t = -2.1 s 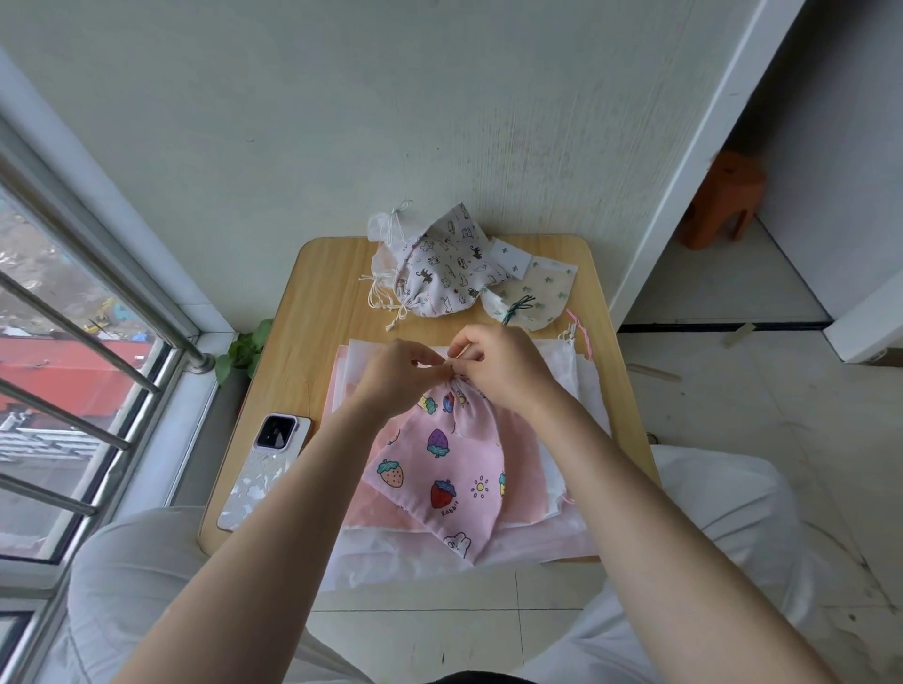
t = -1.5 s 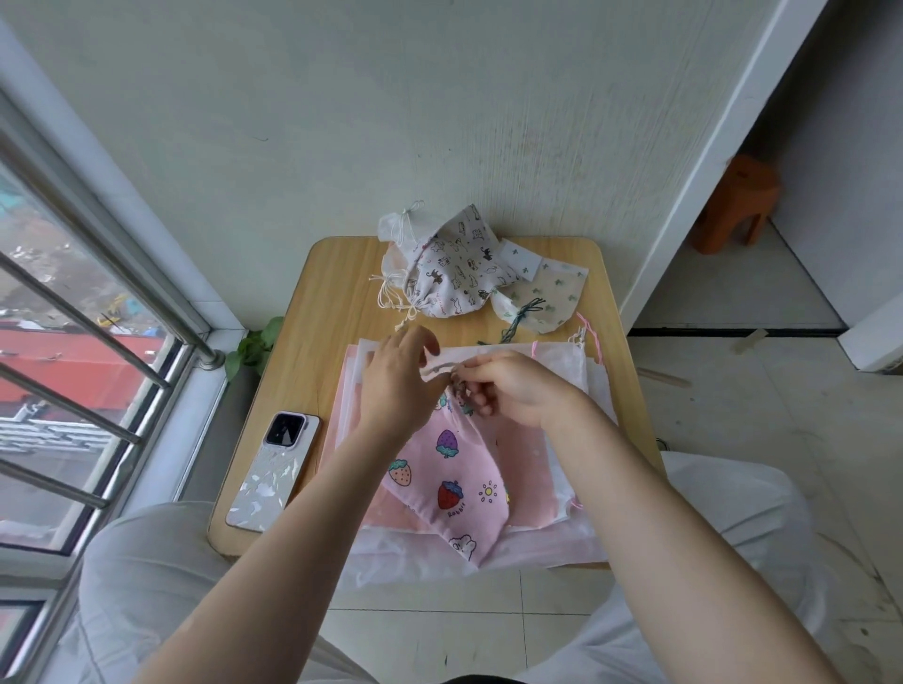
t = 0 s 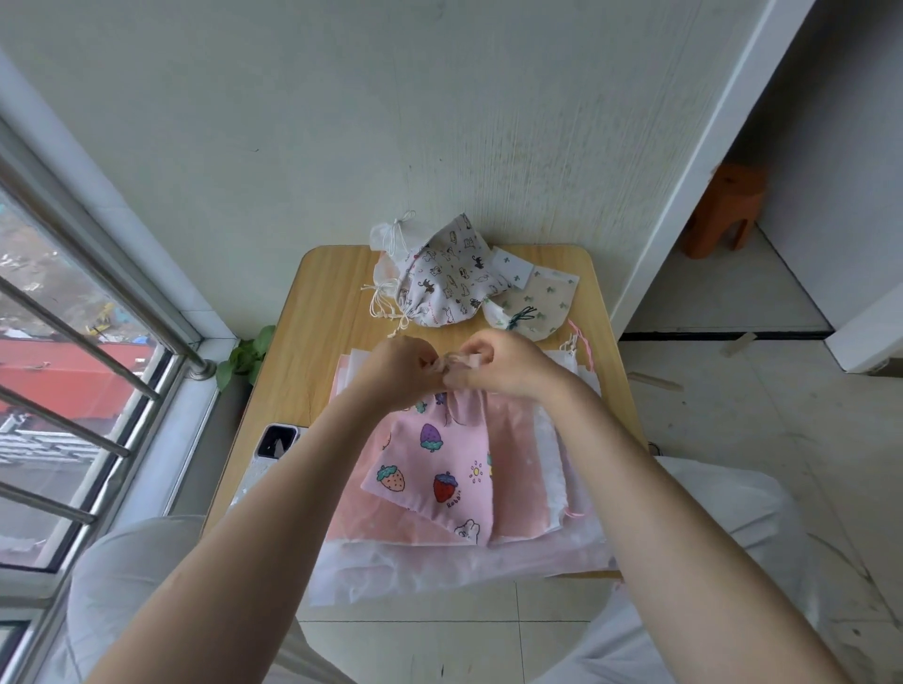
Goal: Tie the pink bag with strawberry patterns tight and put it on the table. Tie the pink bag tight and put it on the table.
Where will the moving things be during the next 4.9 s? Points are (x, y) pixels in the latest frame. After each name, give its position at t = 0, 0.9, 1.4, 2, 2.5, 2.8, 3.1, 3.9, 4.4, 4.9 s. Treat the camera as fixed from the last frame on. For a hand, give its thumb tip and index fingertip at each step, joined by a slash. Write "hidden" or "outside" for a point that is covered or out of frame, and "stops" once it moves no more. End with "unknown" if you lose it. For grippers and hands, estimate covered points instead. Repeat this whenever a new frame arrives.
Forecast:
pink strawberry-patterned drawstring bag: (435, 458) (452, 251) stops
plain pink drawstring bag: (511, 477) (454, 467) (452, 522) (426, 520) (427, 537) (452, 511) (459, 528) (467, 521) (474, 543) (458, 535)
left hand: (457, 378)/(427, 381) (446, 401)/(446, 391) (449, 395)/(443, 406) (352, 375)/(366, 381) (320, 357)/(348, 364) (353, 362)/(372, 374) (369, 375)/(367, 410) (410, 402)/(431, 395) (418, 405)/(415, 417) (418, 412)/(407, 411)
right hand: (447, 376)/(462, 360) (511, 384)/(507, 391) (454, 385)/(442, 382) (413, 392)/(394, 392) (459, 399)/(473, 397) (491, 345)/(499, 359) (500, 347)/(494, 354) (461, 403)/(439, 393) (449, 420)/(454, 417) (434, 419)/(476, 415)

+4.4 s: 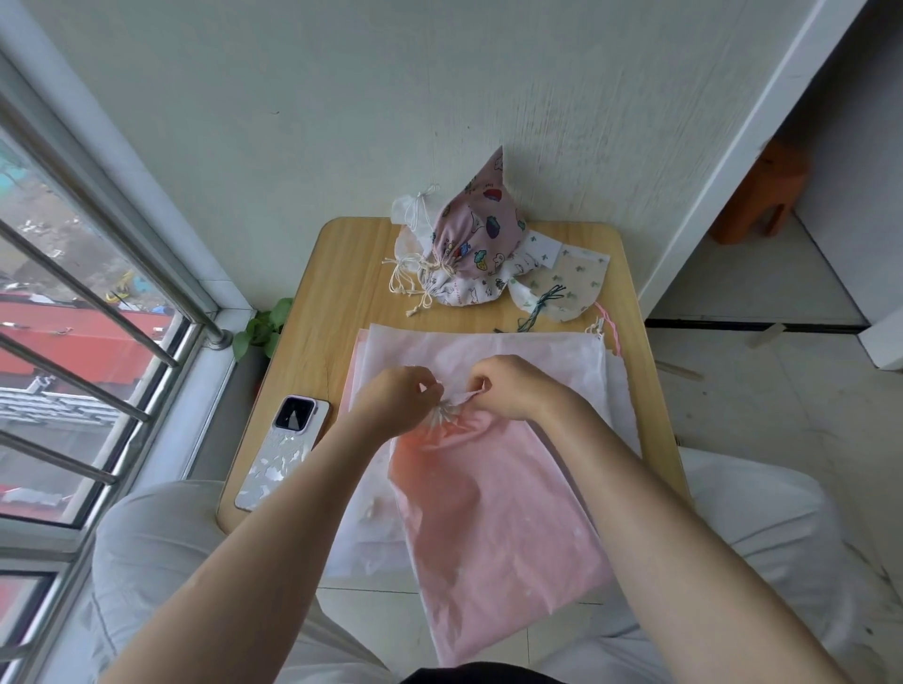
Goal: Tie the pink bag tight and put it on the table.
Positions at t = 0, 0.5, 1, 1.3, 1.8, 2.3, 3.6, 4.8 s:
plain pink drawstring bag: (494, 525) (478, 516) (493, 501) (489, 500) (483, 514) (501, 506) (493, 514) (460, 490)
left hand: (438, 384)/(435, 395) (439, 390)/(427, 388) (437, 370)/(409, 385) (429, 343)/(440, 356) (465, 374)/(459, 391) (455, 360)/(454, 384) (459, 383)/(451, 372) (450, 364)/(444, 358)
right hand: (470, 399)/(475, 397) (456, 398)/(498, 396) (492, 363)/(506, 372) (492, 370)/(506, 375) (476, 350)/(480, 355) (465, 377)/(453, 366) (473, 366)/(458, 364) (466, 368)/(463, 374)

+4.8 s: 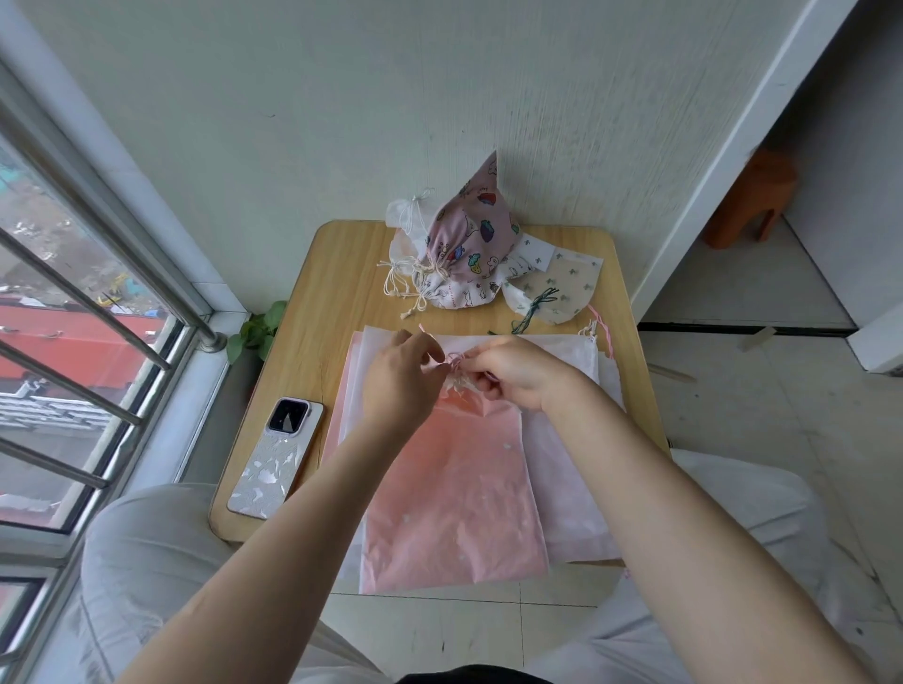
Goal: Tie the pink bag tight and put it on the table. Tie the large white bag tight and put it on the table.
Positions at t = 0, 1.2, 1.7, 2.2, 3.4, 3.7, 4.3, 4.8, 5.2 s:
plain pink drawstring bag: (454, 491) (427, 455) (475, 401) (478, 222) (474, 248) stops
large translucent white drawstring bag: (562, 487) (562, 487) (562, 487) (562, 487) (495, 412) (503, 427) (430, 412) (388, 436) (400, 447)
left hand: (444, 366)/(438, 360) (436, 380)/(449, 323) (453, 302)/(435, 296) (430, 223)/(414, 183) (450, 346)/(455, 323) (434, 339)/(435, 346) (417, 317)/(417, 347) (394, 320)/(395, 334) (416, 331)/(410, 337)
right hand: (460, 370)/(457, 375) (481, 348)/(481, 337) (492, 312)/(500, 309) (471, 232)/(474, 206) (485, 346)/(477, 345) (536, 333)/(526, 330) (428, 306)/(431, 309) (404, 351)/(418, 337) (425, 328)/(433, 336)

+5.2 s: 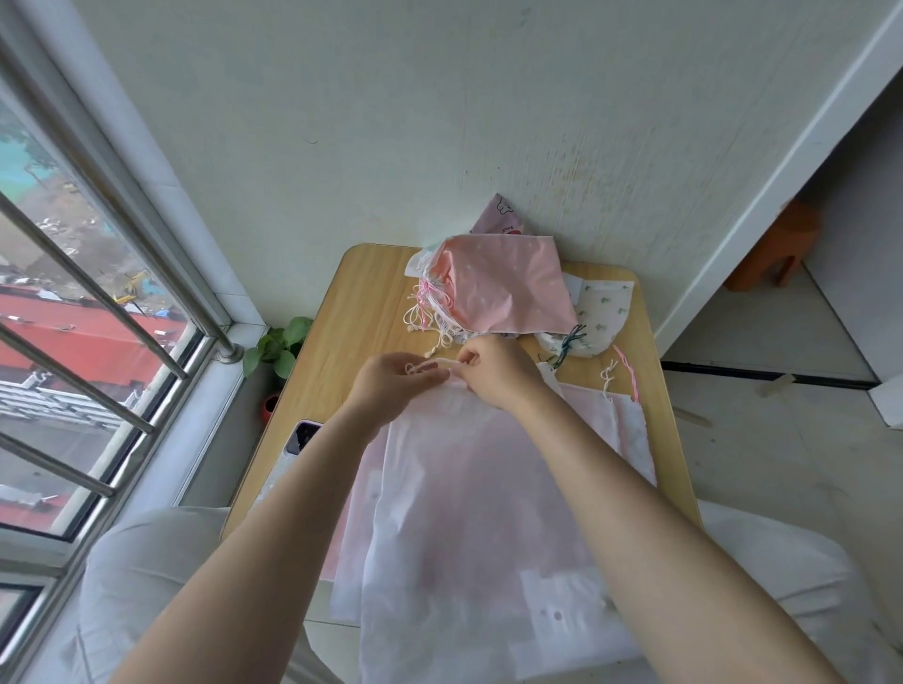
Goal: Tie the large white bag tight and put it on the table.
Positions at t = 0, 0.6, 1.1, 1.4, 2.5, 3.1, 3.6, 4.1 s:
large translucent white drawstring bag: (480, 525) (478, 529) (473, 539) (484, 549) (530, 536) (510, 577) (502, 547) (511, 530)
left hand: (445, 365)/(438, 370) (359, 337)/(375, 338) (398, 340)/(411, 347) (443, 372)/(438, 396) (398, 344)/(393, 379) (411, 358)/(388, 395) (377, 378)/(361, 396) (412, 338)/(405, 321)
right hand: (453, 362)/(460, 370) (447, 389)/(472, 388) (436, 385)/(456, 378) (441, 395)/(461, 385) (618, 331)/(618, 346) (545, 375)/(571, 392) (569, 377)/(572, 383) (544, 340)/(542, 322)

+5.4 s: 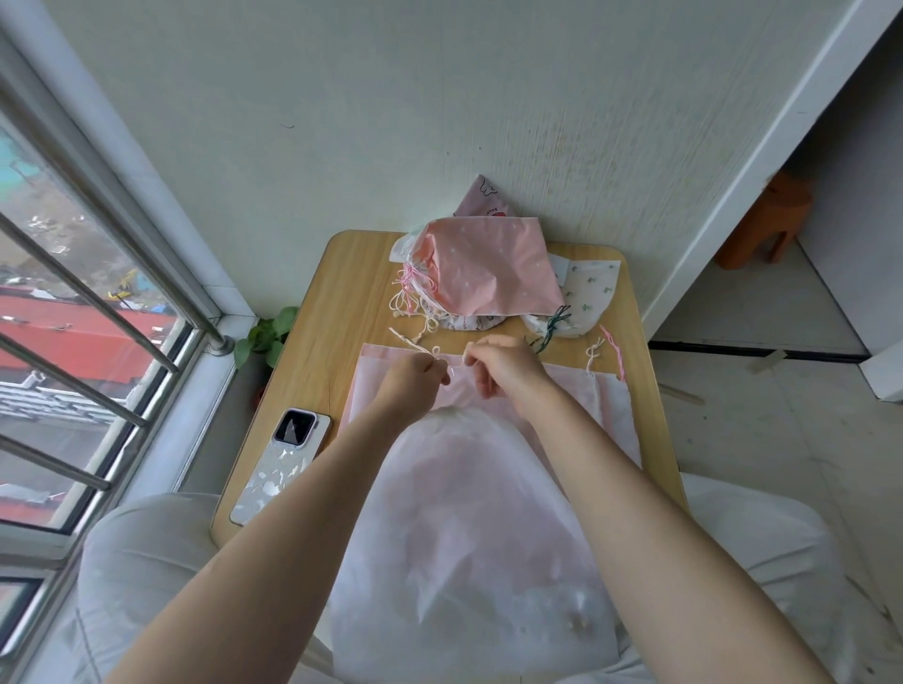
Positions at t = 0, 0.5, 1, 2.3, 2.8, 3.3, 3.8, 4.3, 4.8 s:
large translucent white drawstring bag: (470, 543) (473, 533) (467, 537) (468, 537) (463, 537) (459, 532) stops
left hand: (437, 362)/(446, 384) (464, 358)/(476, 385) (454, 350)/(457, 365) (444, 353)/(458, 369) (441, 352)/(453, 359) (457, 374)/(458, 362) (445, 371)/(446, 360) (446, 367)/(453, 355) (429, 351)/(435, 363)
right hand: (472, 356)/(467, 363) (451, 324)/(464, 364) (458, 376)/(459, 392) (470, 390)/(445, 370) (460, 352)/(466, 378) (476, 359)/(466, 364) (449, 385)/(444, 389) (469, 363)/(462, 370) (512, 312)/(527, 333)

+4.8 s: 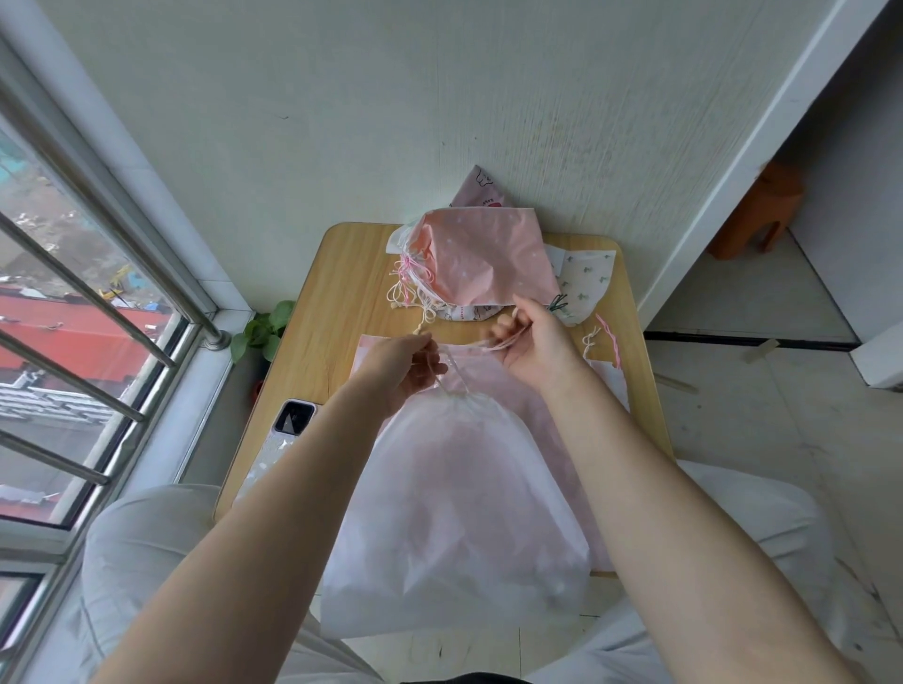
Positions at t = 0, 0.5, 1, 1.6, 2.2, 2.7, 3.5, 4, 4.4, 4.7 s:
large translucent white drawstring bag: (456, 516) (453, 511) (443, 514) (445, 513) (445, 513) (441, 516) (438, 510) stops
left hand: (428, 340)/(434, 352) (394, 346)/(395, 353) (385, 347)/(383, 336) (427, 357)/(403, 380) (458, 351)/(455, 356) (445, 366)/(457, 380) (424, 370)/(443, 370) (443, 364)/(422, 359) (443, 381)/(441, 374) (439, 370)/(434, 359)
right hand: (509, 300)/(524, 320) (463, 369)/(490, 369) (448, 386)/(451, 377) (451, 375)/(447, 373) (449, 380)/(450, 381) (442, 298)/(445, 272) (483, 366)/(482, 368) (444, 384)/(452, 369) (449, 369)/(447, 366) (449, 370)/(452, 383)

